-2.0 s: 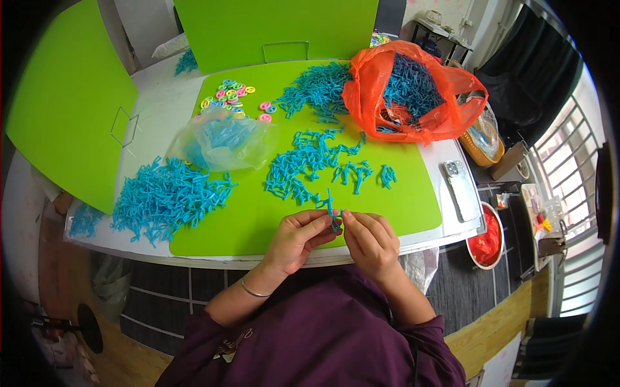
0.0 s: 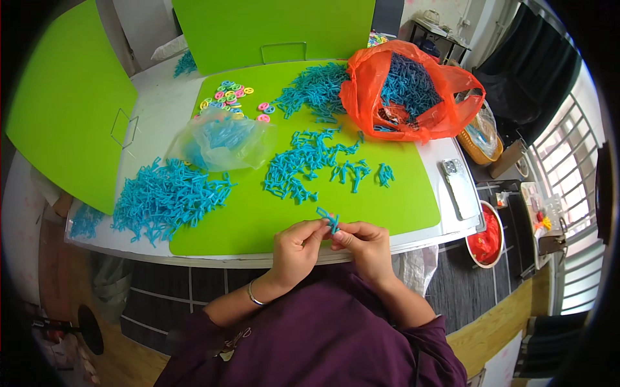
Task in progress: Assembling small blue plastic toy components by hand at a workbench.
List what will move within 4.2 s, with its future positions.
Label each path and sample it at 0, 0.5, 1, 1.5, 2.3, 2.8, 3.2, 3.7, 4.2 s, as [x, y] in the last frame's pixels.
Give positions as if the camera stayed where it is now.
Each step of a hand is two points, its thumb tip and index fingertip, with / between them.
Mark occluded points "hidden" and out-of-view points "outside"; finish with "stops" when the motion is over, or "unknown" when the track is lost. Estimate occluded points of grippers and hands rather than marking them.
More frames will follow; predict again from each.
blue plastic toy assembly: [329, 220] [304, 218] hidden hidden hidden hidden hidden hidden hidden
blue plastic toy frame piece: hidden hidden [358, 189] [329, 223] [313, 214] [318, 218] [322, 224] [327, 227] [334, 224]
blue plastic looped fork piece: hidden hidden hidden hidden hidden [330, 203] [330, 215] [337, 216] hidden
left hand: [325, 227]/[326, 218] [316, 230]/[314, 213] [197, 196]/[197, 168] [325, 228]/[329, 211] [309, 214]/[321, 209] [314, 217]/[324, 207] [317, 221]/[329, 211] [321, 225]/[333, 213] [330, 232]/[334, 217]
right hand: [337, 235]/[334, 227] [339, 234]/[336, 220] [360, 205]/[361, 197] [347, 228]/[337, 223] [337, 181]/[339, 176] [342, 205]/[342, 198] [342, 216]/[342, 210] [347, 218]/[348, 212] [345, 224]/[346, 220]

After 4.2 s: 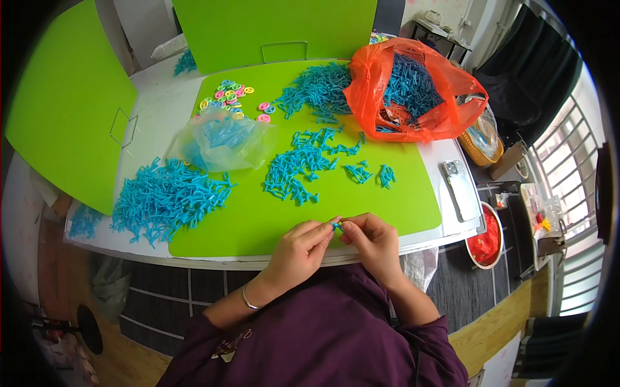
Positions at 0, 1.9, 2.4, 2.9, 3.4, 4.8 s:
blue plastic toy frame piece: [335, 226] [320, 228] [322, 228] [322, 228] [322, 229] [330, 242]
small blue plastic connector: hidden hidden hidden [376, 202] [378, 204] [342, 240]
left hand: [331, 235]/[335, 219] [325, 237]/[329, 230] [325, 237]/[330, 229] [326, 237]/[329, 230] [326, 238]/[331, 231] [335, 248]/[333, 245]
right hand: [345, 227]/[347, 222] [378, 195]/[367, 181] [375, 214]/[373, 204] [375, 207]/[373, 194] [375, 210]/[376, 196] [346, 242]/[344, 243]

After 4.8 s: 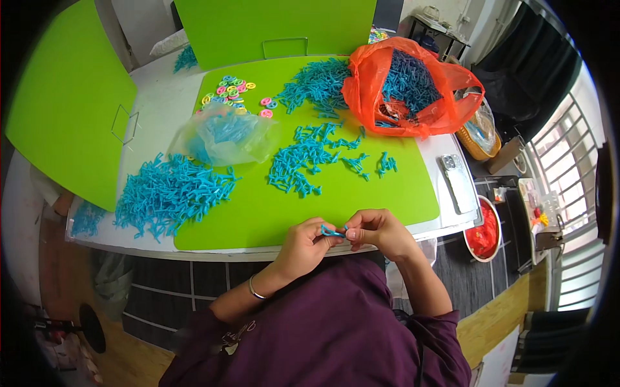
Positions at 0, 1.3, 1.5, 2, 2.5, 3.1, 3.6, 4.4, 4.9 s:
blue plastic toy frame piece: [333, 233] [348, 234] [348, 235] [339, 204] [326, 203] [327, 209] [330, 203] [333, 208] [334, 216]
small blue plastic connector: [345, 231] [360, 217] [357, 221] [344, 188] hidden hidden hidden hidden hidden
small blue plastic peg piece: hidden hidden hidden hidden hidden hidden [354, 206] [339, 216] hidden
left hand: [338, 239]/[336, 236] [346, 218]/[336, 225] [346, 221]/[337, 225] [329, 209]/[341, 209] [318, 207]/[328, 203] [320, 210]/[330, 205] [325, 212]/[331, 204] [326, 213]/[333, 203] [330, 222]/[331, 214]
right hand: [349, 233]/[347, 234] [363, 222]/[359, 216] [358, 226]/[355, 221] [351, 185]/[345, 186] [364, 143]/[361, 136] [359, 148]/[357, 140] [358, 207]/[357, 206] [345, 217]/[343, 214] [345, 222]/[343, 222]

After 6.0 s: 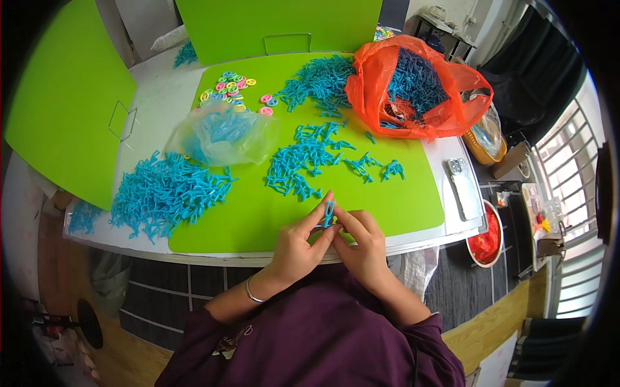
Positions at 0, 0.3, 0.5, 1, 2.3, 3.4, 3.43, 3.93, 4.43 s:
blue plastic toy frame piece: [326, 219] [331, 221] [340, 216] [337, 216] hidden hidden hidden hidden hidden
blue plastic toy frame piece: hidden hidden hidden hidden [314, 196] [324, 210] [324, 211] [330, 211] [341, 219]
blue plastic looped fork piece: hidden hidden hidden hidden hidden [339, 200] [339, 202] [340, 205] [340, 217]
left hand: [338, 227]/[331, 193] [341, 229]/[333, 195] [342, 230]/[330, 193] [340, 228]/[333, 202] [319, 204]/[325, 196] [319, 211]/[331, 199] [319, 211]/[331, 199] [325, 219]/[336, 200] [335, 229]/[343, 212]
right hand: [337, 234]/[336, 208] [338, 230]/[338, 207] [340, 224]/[346, 204] [341, 230]/[343, 210] [342, 211]/[347, 203] [354, 208]/[351, 197] [353, 209]/[351, 198] [355, 213]/[352, 202] [354, 223]/[351, 217]

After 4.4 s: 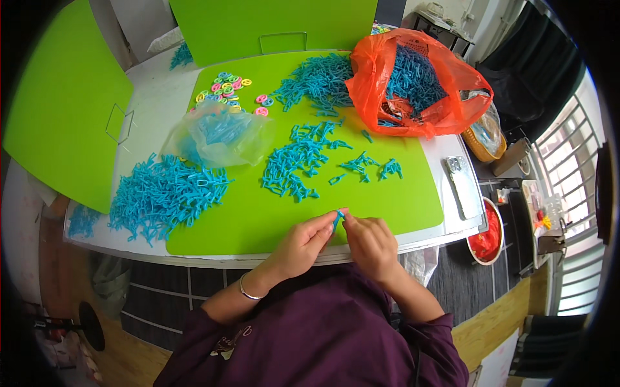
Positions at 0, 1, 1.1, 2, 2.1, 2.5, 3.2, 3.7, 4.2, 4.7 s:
blue plastic toy frame piece: [337, 220] [330, 229] [330, 229] [340, 233] [340, 233] [342, 235] [338, 233] [336, 238] [331, 241] [341, 240]
blue plastic looped fork piece: [335, 218] [336, 245] [336, 244] [346, 246] [346, 247] [347, 248] hidden hidden hidden hidden
small blue plastic connector: hidden hidden hidden [342, 212] [342, 212] [343, 217] [343, 223] [343, 227] [345, 223] hidden
left hand: [331, 230]/[339, 212] [324, 227]/[332, 215] [324, 228]/[332, 215] [331, 232]/[332, 223] [331, 234]/[333, 225] [332, 236]/[333, 228] [329, 233]/[329, 231] [331, 232]/[327, 232] [334, 230]/[332, 232] [333, 228]/[326, 234]
right hand: [350, 224]/[347, 217] [370, 159]/[364, 152] [370, 160]/[365, 153] [350, 212]/[340, 215] [351, 212]/[341, 215] [351, 216]/[343, 217] [345, 234]/[343, 232] [345, 231]/[345, 231] [347, 227]/[346, 227] [354, 219]/[344, 220]

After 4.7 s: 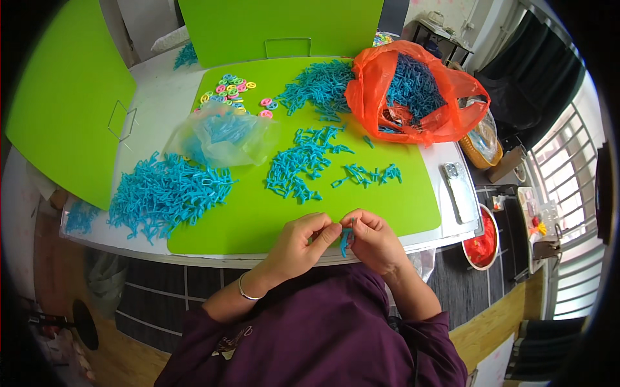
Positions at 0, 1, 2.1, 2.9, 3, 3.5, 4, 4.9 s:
blue plastic toy frame piece: [344, 241] [338, 214] [342, 218] [337, 216] [338, 222] [341, 227] [286, 214] hidden
small blue plastic peg piece: hidden hidden [355, 218] [343, 225] hidden hidden hidden hidden
left hand: [337, 229]/[329, 235] [335, 220]/[341, 223] [339, 230]/[346, 224] [329, 221]/[340, 212] [330, 228]/[335, 220] [334, 232]/[334, 223] [294, 223]/[292, 210] [335, 228]/[342, 208]
right hand: [357, 221]/[348, 222] [353, 200]/[342, 200] [357, 222]/[352, 212] [347, 230]/[345, 226] [346, 232]/[345, 231] [343, 237]/[343, 235] [350, 223]/[345, 219] [354, 219]/[353, 212]

